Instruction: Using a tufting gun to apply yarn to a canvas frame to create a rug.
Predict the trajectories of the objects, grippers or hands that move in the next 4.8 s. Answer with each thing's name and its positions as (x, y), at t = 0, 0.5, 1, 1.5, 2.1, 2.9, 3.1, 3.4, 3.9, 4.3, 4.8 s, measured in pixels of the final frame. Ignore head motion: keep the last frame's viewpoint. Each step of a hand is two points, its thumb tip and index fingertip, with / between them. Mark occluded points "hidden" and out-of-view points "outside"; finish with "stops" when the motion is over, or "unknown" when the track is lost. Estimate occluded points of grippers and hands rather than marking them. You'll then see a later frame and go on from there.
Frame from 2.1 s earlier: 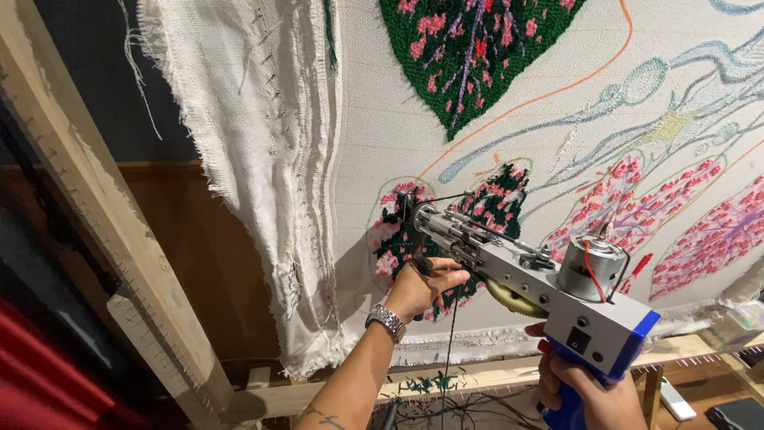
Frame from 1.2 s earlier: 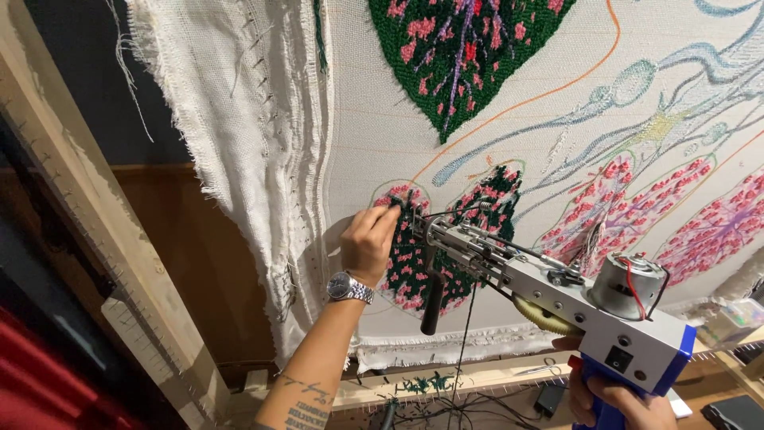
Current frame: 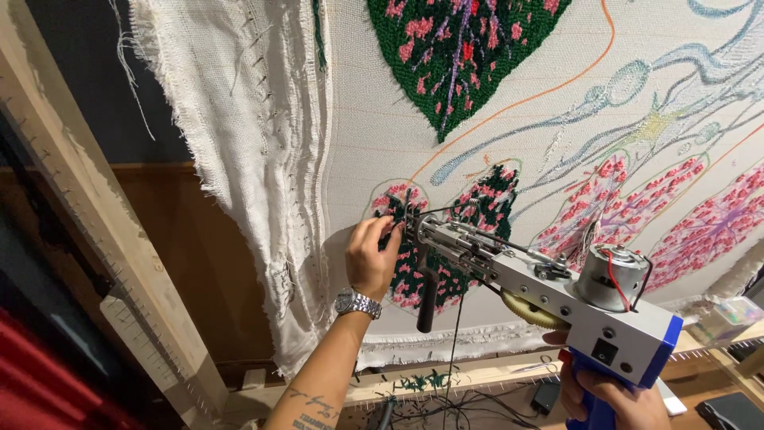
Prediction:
silver and blue tufting gun: (552, 294) (552, 295) (554, 296) (551, 295) (538, 279) (535, 280) (531, 277) (525, 276) (499, 263) stops
left hand: (398, 227)/(391, 219) (393, 223)/(388, 219) (385, 222)/(383, 221) (415, 250)/(414, 247) (460, 270)/(462, 269) (458, 271)/(455, 264) (459, 272)/(454, 266) (458, 266)/(453, 262) (448, 255)/(447, 257) (444, 252)/(443, 249) (446, 255)/(446, 257)
right hand: (580, 381)/(562, 343) (580, 381)/(560, 343) (582, 385)/(565, 347) (581, 382)/(562, 344) (567, 361)/(541, 322) (556, 356)/(540, 323) (556, 354)/(538, 322) (548, 348)/(532, 321) (518, 340)/(515, 315) (517, 332)/(509, 315) (517, 334)/(514, 316)

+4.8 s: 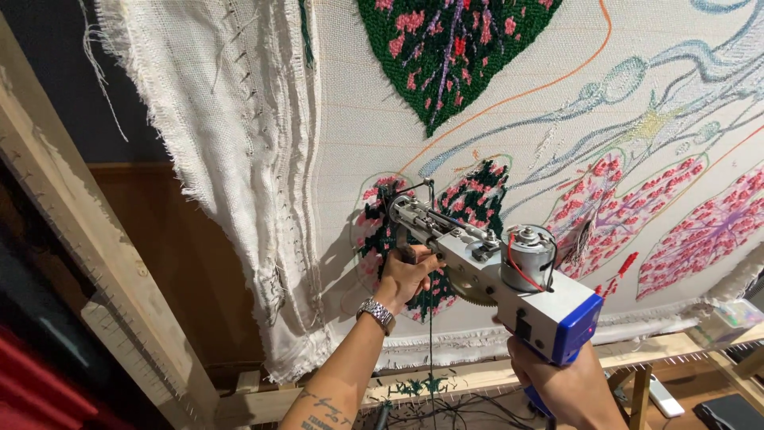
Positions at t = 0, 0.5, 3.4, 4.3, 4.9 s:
silver and blue tufting gun: (489, 270) (505, 265) (275, 362) (168, 304) (351, 308)
left hand: (440, 256)/(440, 259) (443, 254)/(444, 249) (200, 404)/(200, 388) (126, 409)/(156, 392) (252, 367)/(266, 348)
right hand: (511, 340)/(508, 321) (524, 340)/(515, 327) (465, 186)/(453, 145) (445, 280)/(444, 263) (437, 338)/(436, 254)

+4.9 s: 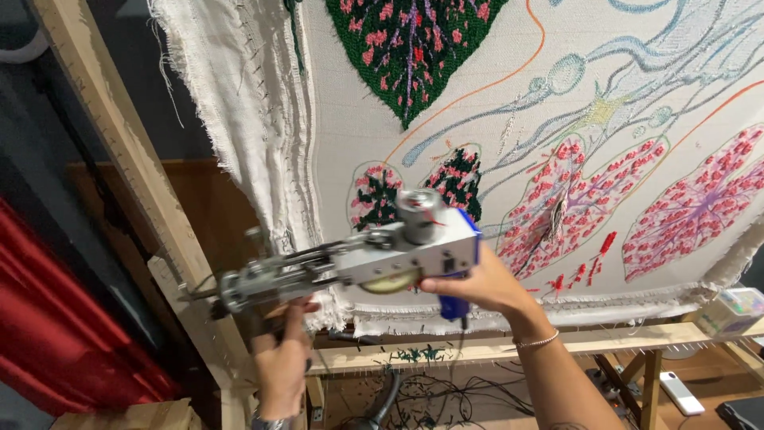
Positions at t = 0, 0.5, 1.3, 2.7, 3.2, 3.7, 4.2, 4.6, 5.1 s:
silver and blue tufting gun: (368, 264) (469, 256) (477, 285) (482, 310) (471, 320) (463, 316) (448, 309) (466, 286) (472, 256)
left hand: (294, 304)/(305, 294) (388, 293)/(400, 290) (401, 309)/(405, 310) (425, 329)/(417, 321) (419, 339)/(404, 333) (410, 338)/(395, 332) (400, 326)/(391, 323) (405, 277)/(407, 280) (416, 251)/(411, 250)
right hand: (432, 284)/(438, 227) (522, 286)/(507, 298) (530, 317)/(515, 329) (542, 341)/(534, 327) (528, 351)/(526, 336) (516, 346)/(515, 337) (509, 352)/(499, 330) (496, 343)/(501, 325) (483, 313)/(488, 302)

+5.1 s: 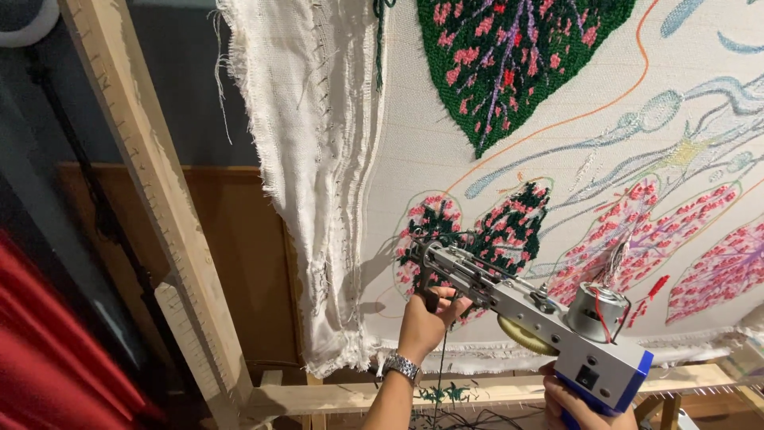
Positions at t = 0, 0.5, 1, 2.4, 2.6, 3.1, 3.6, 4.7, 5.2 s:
silver and blue tufting gun: (535, 313) (529, 311) (500, 301) (500, 302) (524, 310) (563, 317) (561, 312) (560, 310) (539, 307)
left hand: (465, 302)/(452, 295) (466, 303)/(452, 296) (450, 290)/(439, 284) (449, 286)/(449, 282) (465, 296)/(468, 298) (481, 299)/(480, 303) (479, 306)/(475, 313) (478, 318)/(475, 314) (468, 307)/(468, 308)
right hand: (550, 387)/(552, 371) (544, 382)/(546, 369) (508, 361)/(519, 343) (513, 368)/(514, 346) (547, 386)/(542, 354) (579, 394)/(566, 367) (586, 389)/(568, 367) (590, 385)/(567, 370) (568, 380)/(546, 362)

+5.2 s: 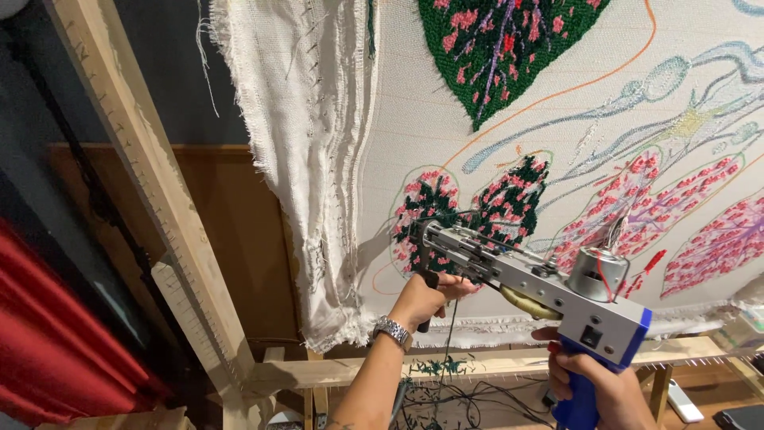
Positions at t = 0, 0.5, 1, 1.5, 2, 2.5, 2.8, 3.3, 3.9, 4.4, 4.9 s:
silver and blue tufting gun: (537, 285) (519, 280) (496, 271) (497, 274) (503, 275) (536, 292) (559, 299) (546, 295) (520, 287) (496, 278) (498, 281)
left hand: (466, 287)/(466, 288) (461, 279)/(461, 281) (452, 268)/(452, 271) (448, 265)/(449, 266) (447, 260)/(442, 260) (473, 281)/(475, 280) (482, 289)/(478, 293) (474, 294)/(473, 296) (462, 290)/(463, 290) (455, 274)/(453, 277) (453, 276)/(451, 278)
right hand: (565, 357)/(542, 340) (538, 347)/(525, 330) (509, 336)/(504, 323) (510, 339)/(508, 327) (518, 341)/(511, 328) (559, 369)/(543, 333) (582, 380)/(568, 352) (574, 377)/(554, 344) (545, 363)/(529, 341) (512, 344)/(507, 332) (512, 349)/(507, 336)

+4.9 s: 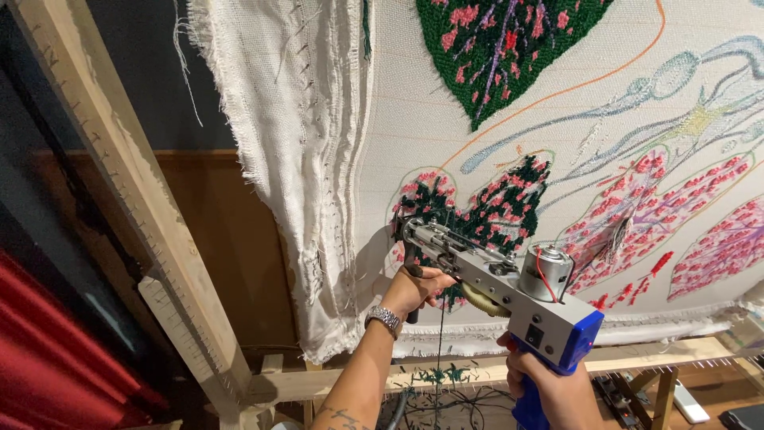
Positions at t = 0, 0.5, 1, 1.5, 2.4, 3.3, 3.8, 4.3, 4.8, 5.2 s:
silver and blue tufting gun: (499, 284) (501, 284) (502, 285) (507, 286) (506, 281) (544, 307) (575, 319) (565, 317) (560, 316) (556, 319)
left hand: (453, 279)/(450, 281) (452, 278)/(447, 278) (446, 274)/(446, 275) (445, 276)/(447, 277) (448, 268)/(446, 267) (474, 289)/(475, 293) (408, 240)/(420, 248) (398, 247)/(404, 249) (395, 244)/(395, 250) (394, 234)/(392, 227)
right hand: (514, 356)/(509, 342) (519, 358)/(511, 345) (520, 358)/(513, 343) (526, 360)/(516, 340) (526, 353)/(515, 337) (573, 394)/(552, 351) (606, 410)/(580, 368) (598, 409)/(572, 367) (596, 410)/(567, 366) (595, 411)/(566, 364)

